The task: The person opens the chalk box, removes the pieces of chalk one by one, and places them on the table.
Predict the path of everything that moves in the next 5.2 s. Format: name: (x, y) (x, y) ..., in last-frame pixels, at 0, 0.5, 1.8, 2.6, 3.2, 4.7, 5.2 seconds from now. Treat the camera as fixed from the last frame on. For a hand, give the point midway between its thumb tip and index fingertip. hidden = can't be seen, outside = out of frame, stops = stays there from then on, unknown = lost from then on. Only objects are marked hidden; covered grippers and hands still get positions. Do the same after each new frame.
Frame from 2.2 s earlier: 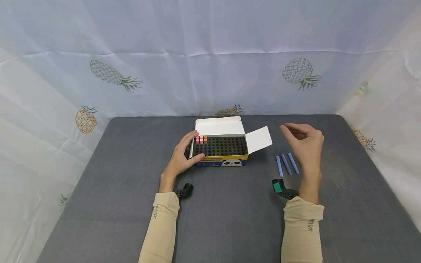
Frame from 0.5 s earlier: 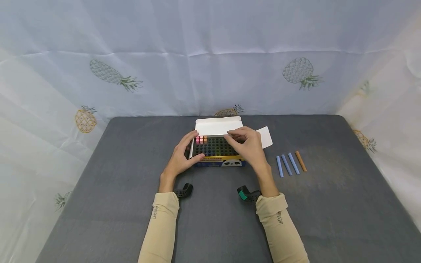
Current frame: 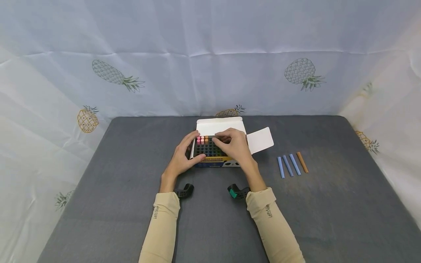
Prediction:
orange chalk stick: (207, 140) (206, 141) (205, 136) (211, 136) (217, 143) (252, 140) (268, 138)
right hand: (214, 139) (206, 142) (203, 137) (207, 137) (215, 144) (253, 139) (269, 136)

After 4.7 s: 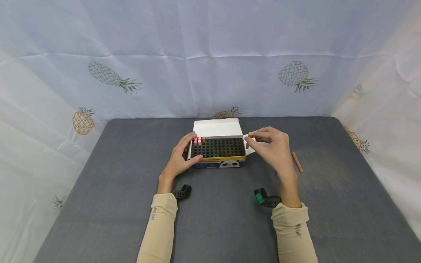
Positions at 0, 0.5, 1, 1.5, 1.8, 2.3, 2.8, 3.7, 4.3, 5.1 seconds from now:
orange chalk stick: (249, 140) (264, 138) (279, 137) (298, 140) (304, 143) (309, 153) (308, 160) (303, 158) stops
right hand: (249, 139) (265, 136) (281, 135) (302, 137) (309, 139) (314, 149) (312, 157) (305, 156) stops

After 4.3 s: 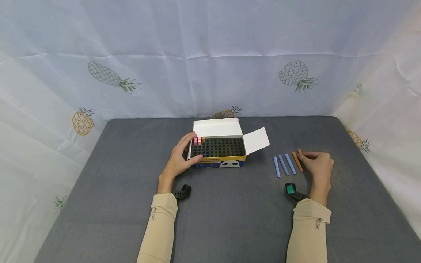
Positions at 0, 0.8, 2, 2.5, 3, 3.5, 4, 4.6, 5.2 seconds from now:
right hand: (305, 156) (307, 154) (288, 129) (267, 128) (252, 129) (243, 131) (231, 136) (212, 136) (202, 139)

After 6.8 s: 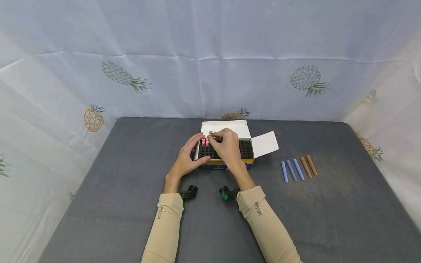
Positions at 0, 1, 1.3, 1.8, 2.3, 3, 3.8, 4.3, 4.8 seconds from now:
orange chalk stick: (211, 135) (219, 139) (221, 143) (230, 142) (245, 139) (261, 136) (279, 134) (292, 135) (310, 139)
right hand: (209, 136) (217, 140) (220, 142) (229, 141) (245, 137) (262, 134) (282, 131) (297, 131) (317, 134)

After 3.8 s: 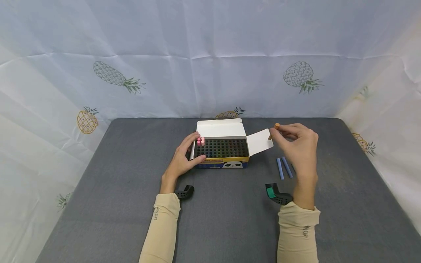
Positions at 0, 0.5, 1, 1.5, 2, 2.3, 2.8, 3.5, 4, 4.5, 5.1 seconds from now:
orange chalk stick: (273, 131) (286, 132) (304, 136) (315, 141) (319, 148) (322, 157) (321, 161) (313, 158) stops
right hand: (276, 129) (290, 128) (310, 131) (323, 137) (327, 144) (330, 154) (328, 158) (317, 155) (317, 155) (320, 151) (319, 140)

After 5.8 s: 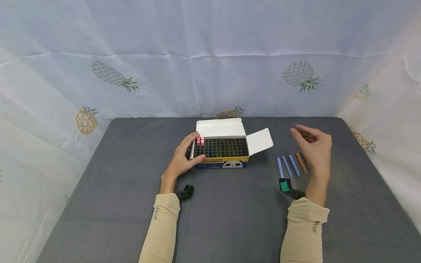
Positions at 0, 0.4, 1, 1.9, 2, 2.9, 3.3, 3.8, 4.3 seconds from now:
right hand: (297, 128) (281, 126) (266, 126) (232, 133) (230, 134) (212, 138) (202, 142) (201, 144) (201, 138)

